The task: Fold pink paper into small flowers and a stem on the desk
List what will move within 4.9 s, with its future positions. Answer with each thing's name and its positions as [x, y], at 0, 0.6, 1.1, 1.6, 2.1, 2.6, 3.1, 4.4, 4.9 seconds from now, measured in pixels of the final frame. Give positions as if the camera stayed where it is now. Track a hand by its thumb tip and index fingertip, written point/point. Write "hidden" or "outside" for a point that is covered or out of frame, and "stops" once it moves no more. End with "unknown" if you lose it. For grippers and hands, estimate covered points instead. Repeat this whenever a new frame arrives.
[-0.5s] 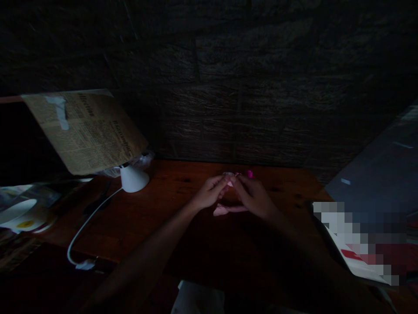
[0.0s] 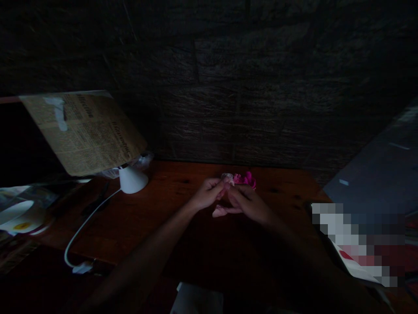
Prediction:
left hand: [229, 179]/[221, 194] [228, 177]/[225, 195] [232, 180]/[231, 191] [232, 179]/[229, 193] [234, 180]/[232, 194] [234, 182]/[236, 191] [230, 179]/[233, 193] [231, 179]/[229, 190] [232, 181]/[234, 188]
right hand: [226, 184]/[226, 199] [225, 184]/[232, 201] [228, 183]/[223, 193] [227, 185]/[223, 193] [234, 176]/[233, 196] [231, 179]/[228, 193] [226, 184]/[221, 193] stops

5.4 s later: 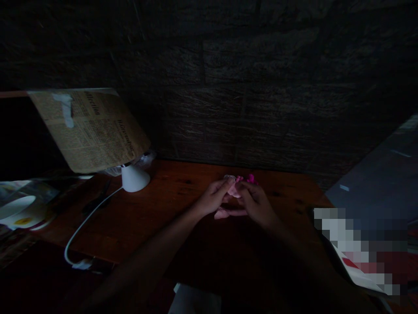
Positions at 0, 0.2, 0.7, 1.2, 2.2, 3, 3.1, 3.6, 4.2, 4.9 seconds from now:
small light pink folded paper: [234, 189] [237, 190] [237, 191] [237, 190] [236, 180] [235, 181] [235, 180] [234, 180] [237, 182] [233, 179]
left hand: [236, 179]/[238, 191] [238, 182]/[238, 195] [243, 192]/[236, 203] [243, 193]/[237, 201] [236, 183]/[239, 191] [232, 178]/[231, 189] [231, 178]/[230, 189] [230, 176]/[229, 188] [233, 179]/[235, 189] [231, 174]/[229, 186]
right hand: [234, 185]/[230, 194] [236, 183]/[231, 192] [236, 182]/[232, 194] [236, 180]/[236, 195] [234, 181]/[235, 194] [231, 187]/[234, 201] [231, 186]/[235, 201] [231, 185]/[234, 199] [230, 186]/[237, 205] [231, 185]/[234, 198]

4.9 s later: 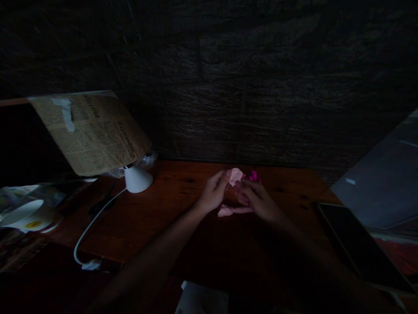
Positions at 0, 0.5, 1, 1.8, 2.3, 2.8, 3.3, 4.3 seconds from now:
left hand: [232, 172]/[231, 184] [239, 176]/[242, 185] [239, 181]/[243, 184] [239, 180]/[245, 184] [231, 171]/[229, 183] [234, 175]/[231, 172] [235, 177]/[234, 177] [235, 180]/[234, 176]
right hand: [234, 183]/[236, 196] [236, 187]/[242, 198] [236, 181]/[238, 192] [238, 180]/[233, 188] [233, 183]/[235, 190] [240, 177]/[238, 175] [240, 177]/[237, 177] [238, 180]/[235, 180]

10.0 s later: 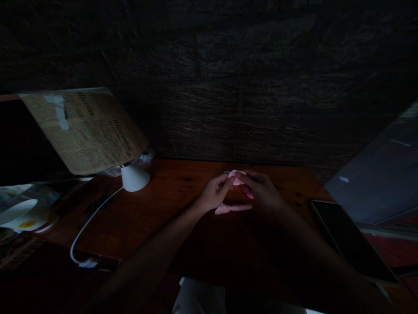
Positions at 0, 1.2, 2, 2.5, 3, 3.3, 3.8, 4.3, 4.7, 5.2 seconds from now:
left hand: [236, 177]/[240, 183] [236, 177]/[238, 184] [236, 178]/[236, 186] [231, 172]/[227, 182] [232, 174]/[227, 185] [233, 176]/[229, 185] [234, 174]/[234, 182] [234, 177]/[233, 184] [232, 174]/[230, 181] [233, 178]/[229, 177]

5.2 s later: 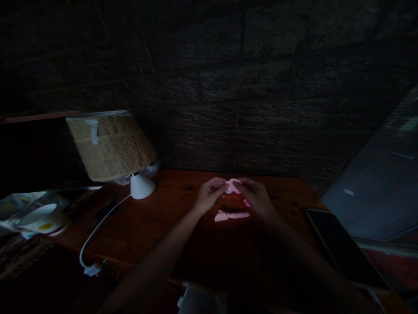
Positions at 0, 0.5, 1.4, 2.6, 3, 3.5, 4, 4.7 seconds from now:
small light pink folded paper: [233, 186] [230, 188] [228, 186] [228, 187] [228, 188] [225, 186] [222, 185] [226, 186]
right hand: [234, 181]/[232, 184] [231, 186]/[228, 186] [230, 187]/[234, 177] [230, 189]/[233, 181] [229, 190]/[233, 184] [227, 188]/[230, 182] [341, 221]/[331, 219] [225, 191]/[224, 190]

